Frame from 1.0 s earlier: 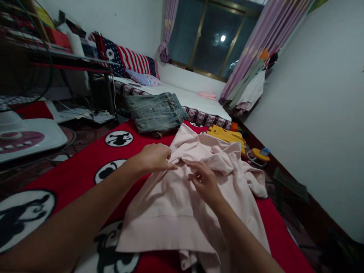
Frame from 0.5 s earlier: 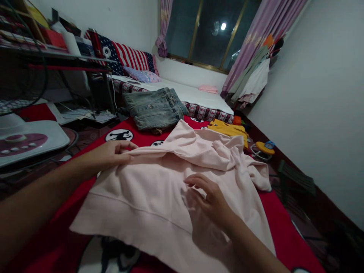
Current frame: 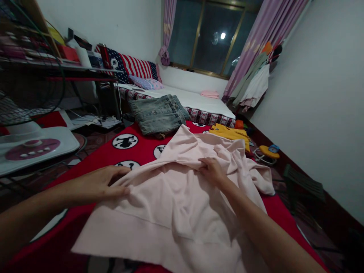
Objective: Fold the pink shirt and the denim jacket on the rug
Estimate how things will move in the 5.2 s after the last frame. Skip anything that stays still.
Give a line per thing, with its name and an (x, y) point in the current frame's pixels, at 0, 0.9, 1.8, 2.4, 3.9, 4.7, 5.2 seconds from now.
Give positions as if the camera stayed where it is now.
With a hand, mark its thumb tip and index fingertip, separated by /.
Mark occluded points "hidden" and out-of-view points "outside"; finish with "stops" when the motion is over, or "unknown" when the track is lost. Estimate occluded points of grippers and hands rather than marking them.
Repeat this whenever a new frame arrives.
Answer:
pink shirt: (188, 196) (206, 184) (203, 182) (204, 190) (210, 188) (211, 184) (211, 185)
left hand: (133, 193)/(132, 191) (193, 169)/(188, 156) (169, 143)/(171, 141) (172, 148)/(175, 144) (195, 172)/(192, 159) (193, 168)/(192, 158) (194, 169)/(192, 159)
right hand: (204, 167)/(198, 159) (228, 152)/(228, 148) (193, 125)/(193, 124) (206, 186)/(186, 175) (226, 165)/(231, 158) (220, 158)/(224, 150) (271, 148)/(263, 146)

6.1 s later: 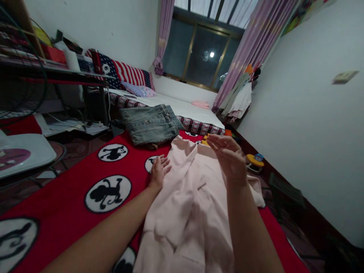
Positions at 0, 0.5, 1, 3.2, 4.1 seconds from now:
left hand: (158, 156)/(164, 156) (181, 171)/(176, 163) (187, 184)/(185, 185) (184, 155)/(188, 151) (182, 160)/(183, 152)
right hand: (219, 150)/(218, 141) (205, 186)/(208, 186) (209, 161)/(209, 164) (210, 159)/(201, 159) (201, 171)/(198, 166)

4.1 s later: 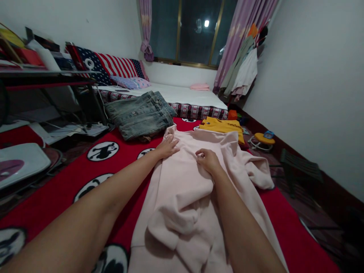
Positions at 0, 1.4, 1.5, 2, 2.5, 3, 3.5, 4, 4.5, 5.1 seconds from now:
pink shirt: (202, 190) (211, 188) (211, 185) (205, 184) (201, 184) (200, 179) (202, 180) (201, 180) (202, 181) (200, 191)
left hand: (179, 149)/(179, 141) (153, 154)/(161, 159) (153, 156)/(160, 160) unknown
right hand: (199, 158)/(196, 153) (162, 183)/(149, 152) (156, 174)/(146, 162) (181, 176)/(170, 167) (191, 157)/(188, 151) (193, 158)/(188, 158) (197, 158)/(193, 155) (197, 158)/(193, 155) (197, 158)/(193, 155) (198, 156)/(195, 151)

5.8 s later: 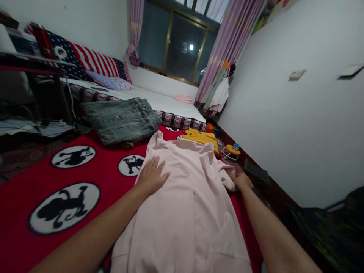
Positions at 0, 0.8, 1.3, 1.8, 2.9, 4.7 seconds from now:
pink shirt: (182, 193) (180, 199) (174, 201) (171, 204) (164, 201) (169, 194)
left hand: (168, 173)/(164, 162) (172, 177)/(178, 170) (166, 182)/(173, 172) (151, 167)/(149, 163) (124, 146)/(132, 139) (181, 186)/(183, 173)
right hand: (231, 176)/(236, 175) (200, 175)/(197, 170) (228, 228)/(227, 210) (212, 222)/(209, 208) (187, 254)/(178, 228) (184, 155)/(186, 146)

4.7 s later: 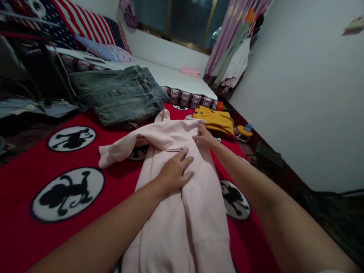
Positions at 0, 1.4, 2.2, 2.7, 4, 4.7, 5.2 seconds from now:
pink shirt: (179, 178) (176, 190) (175, 189) (175, 198) (172, 183) (176, 188) (178, 184)
left hand: (193, 172)/(195, 158) (147, 169)/(149, 169) (136, 164)/(135, 166) (174, 185)/(181, 186) (97, 128)/(114, 130) (183, 186)/(185, 184) (189, 175)/(193, 166)
right hand: (194, 137)/(196, 126) (148, 258)/(150, 240) (133, 253)/(129, 248) outside/(209, 250) (171, 163)/(167, 157) (211, 146)/(200, 147) (189, 163)/(188, 162)

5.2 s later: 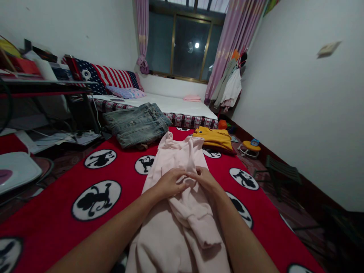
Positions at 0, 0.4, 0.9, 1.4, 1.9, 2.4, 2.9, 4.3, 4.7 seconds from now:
pink shirt: (179, 193) (178, 195) (180, 191) (182, 186) (181, 183) (176, 182) (182, 198) (181, 204) (180, 160)
left hand: (188, 185)/(192, 178) (183, 174)/(186, 171) (192, 186)/(193, 173) (194, 187)/(195, 174) (196, 186)/(196, 174) (195, 184)/(195, 166) (192, 182)/(190, 169) (153, 225)/(161, 226) (165, 149)/(162, 140)
right hand: (187, 174)/(187, 174) (188, 199)/(188, 193) (206, 204)/(214, 209) (198, 141)/(199, 139) (190, 142)/(188, 144) (171, 141)/(172, 143) (184, 161)/(182, 153) (213, 238)/(204, 227) (202, 158)/(206, 148)

